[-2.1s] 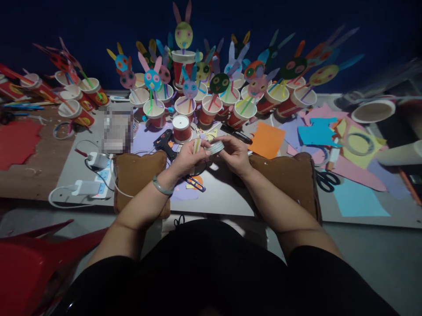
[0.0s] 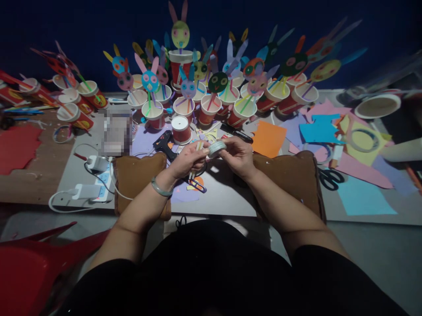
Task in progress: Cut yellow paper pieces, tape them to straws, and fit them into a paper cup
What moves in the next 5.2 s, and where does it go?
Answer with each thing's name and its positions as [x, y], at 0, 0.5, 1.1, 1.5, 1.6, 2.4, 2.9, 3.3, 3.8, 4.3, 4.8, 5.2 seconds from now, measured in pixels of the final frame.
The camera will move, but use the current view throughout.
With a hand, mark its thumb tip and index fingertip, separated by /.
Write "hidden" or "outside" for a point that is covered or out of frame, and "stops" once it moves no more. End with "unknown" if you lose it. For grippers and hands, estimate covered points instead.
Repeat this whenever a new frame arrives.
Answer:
left hand: [213, 148]/[209, 149] [212, 151]/[209, 148] [215, 154]/[212, 150] [220, 158]/[212, 156] [220, 158]/[212, 156] [218, 156]/[211, 153] [215, 156]/[209, 155] [216, 157]/[210, 156] [214, 152]/[210, 154] [213, 153]/[208, 155] [216, 154]/[210, 150] [216, 155]/[210, 153]
right hand: [217, 150]/[217, 144] [217, 149]/[218, 145] [218, 149]/[214, 141] [214, 154]/[213, 148] [215, 154]/[214, 148] [216, 154]/[210, 141] [214, 156]/[209, 143] [214, 156]/[209, 143] [215, 154]/[209, 142] [215, 156]/[208, 145] [216, 151]/[214, 145] [220, 152]/[218, 150]

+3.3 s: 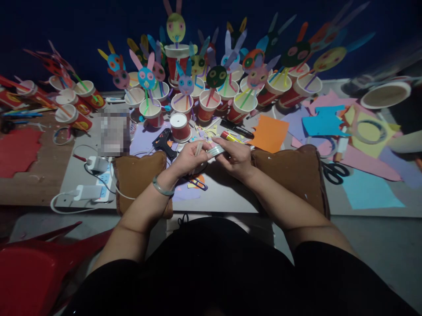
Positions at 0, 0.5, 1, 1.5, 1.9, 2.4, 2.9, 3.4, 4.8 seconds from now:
right hand: [214, 154]/[208, 140] [215, 151]/[209, 139] [215, 153]/[208, 142] [216, 148]/[214, 142] [219, 149]/[218, 147] [217, 156]/[223, 151] [219, 154]/[223, 150] [223, 150]/[222, 146] [217, 153]/[219, 152]

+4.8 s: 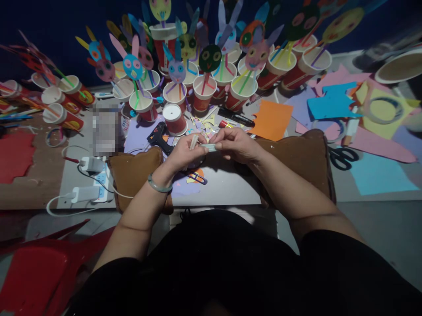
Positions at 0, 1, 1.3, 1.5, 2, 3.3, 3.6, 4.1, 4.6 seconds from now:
stack of clear tape rolls: [210, 147] [215, 146] [216, 147] [217, 147] [218, 148] [208, 142] [210, 140] [205, 144] [213, 139]
left hand: [212, 149]/[204, 146] [214, 146]/[209, 145] [216, 146]/[210, 147] [217, 147]/[211, 148] [215, 148]/[209, 148] [211, 139]/[203, 140] [206, 138]/[203, 141] [208, 147]/[203, 143] [209, 140]/[203, 141]
right hand: [214, 146]/[217, 144] [219, 143]/[220, 141] [215, 148]/[218, 143] [215, 149]/[218, 143] [223, 146]/[220, 142] [209, 147]/[212, 142] [210, 145]/[211, 139] [208, 147]/[208, 145] [212, 143]/[217, 141]

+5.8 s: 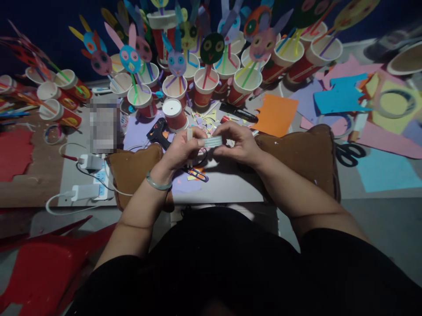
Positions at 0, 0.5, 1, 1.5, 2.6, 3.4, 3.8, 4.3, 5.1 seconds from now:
stack of clear tape rolls: [212, 142] [212, 143] [213, 146] [212, 146] [215, 148] [217, 136] [211, 133] [213, 133] [211, 136]
thin yellowish tape roll: [190, 134] [190, 133] [192, 135] [192, 136] [199, 143] [197, 137] [196, 137] [195, 136] [189, 133]
left hand: [209, 141]/[203, 141] [207, 138]/[204, 140] [210, 140]/[205, 144] [205, 144]/[205, 144] [223, 153]/[214, 149] [216, 132]/[205, 142] [208, 127]/[202, 142] [210, 129]/[201, 142] [210, 128]/[195, 140]
right hand: [211, 154]/[214, 140] [218, 144]/[214, 140] [217, 146]/[214, 144] [217, 146]/[215, 146] [220, 148]/[222, 150] [224, 121]/[222, 137] [219, 135]/[215, 138] [212, 132]/[219, 131] [213, 130]/[213, 143]

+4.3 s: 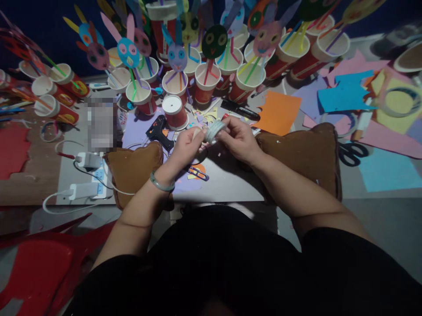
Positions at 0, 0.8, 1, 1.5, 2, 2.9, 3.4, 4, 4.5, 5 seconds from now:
stack of clear tape rolls: [215, 131] [212, 134] [215, 133] [212, 133] [210, 130] [214, 135] [213, 134] [214, 140] [212, 136] [219, 136]
thin yellowish tape roll: [196, 134] [190, 131] [192, 130] [194, 133] [189, 129] [191, 132] [192, 129] [192, 133] [191, 128] [195, 137]
left hand: [211, 127]/[202, 140] [212, 126]/[196, 138] [211, 124]/[197, 137] [217, 127]/[201, 138] [205, 120]/[194, 136] [212, 136]/[206, 133] [210, 130]/[205, 133] [215, 134]/[206, 139] [208, 129]/[201, 134] [219, 141]/[211, 138]
right hand: [214, 130]/[221, 129] [215, 128]/[214, 141] [214, 122]/[218, 144] [213, 122]/[218, 147] [214, 124]/[212, 142] [216, 138]/[211, 129] [217, 140]/[214, 132] [216, 142]/[216, 145] [217, 143]/[214, 140] [211, 134]/[214, 128]

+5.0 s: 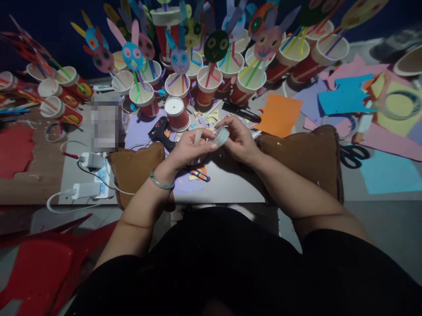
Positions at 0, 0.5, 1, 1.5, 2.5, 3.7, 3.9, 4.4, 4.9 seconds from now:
stack of clear tape rolls: [221, 137] [216, 133] [218, 136] [218, 138] [215, 144] [213, 143] [212, 143] [212, 151] [214, 150]
thin yellowish tape roll: [197, 138] [198, 134] [198, 134] [196, 133] [195, 136] [190, 132] [194, 132] [194, 138] [194, 137]
left hand: [221, 142]/[213, 139] [216, 134]/[212, 137] [215, 135]/[209, 139] [214, 137]/[209, 138] [215, 143]/[206, 142] [211, 136]/[204, 140] [210, 137]/[205, 141] [208, 148]/[206, 149] [211, 146]/[205, 147]
right hand: [213, 136]/[216, 129] [214, 132]/[213, 134] [217, 137]/[214, 134] [218, 137]/[216, 135] [210, 146]/[215, 148] [215, 145]/[215, 146] [217, 143]/[216, 147] [212, 152]/[212, 153] [215, 153]/[212, 151]

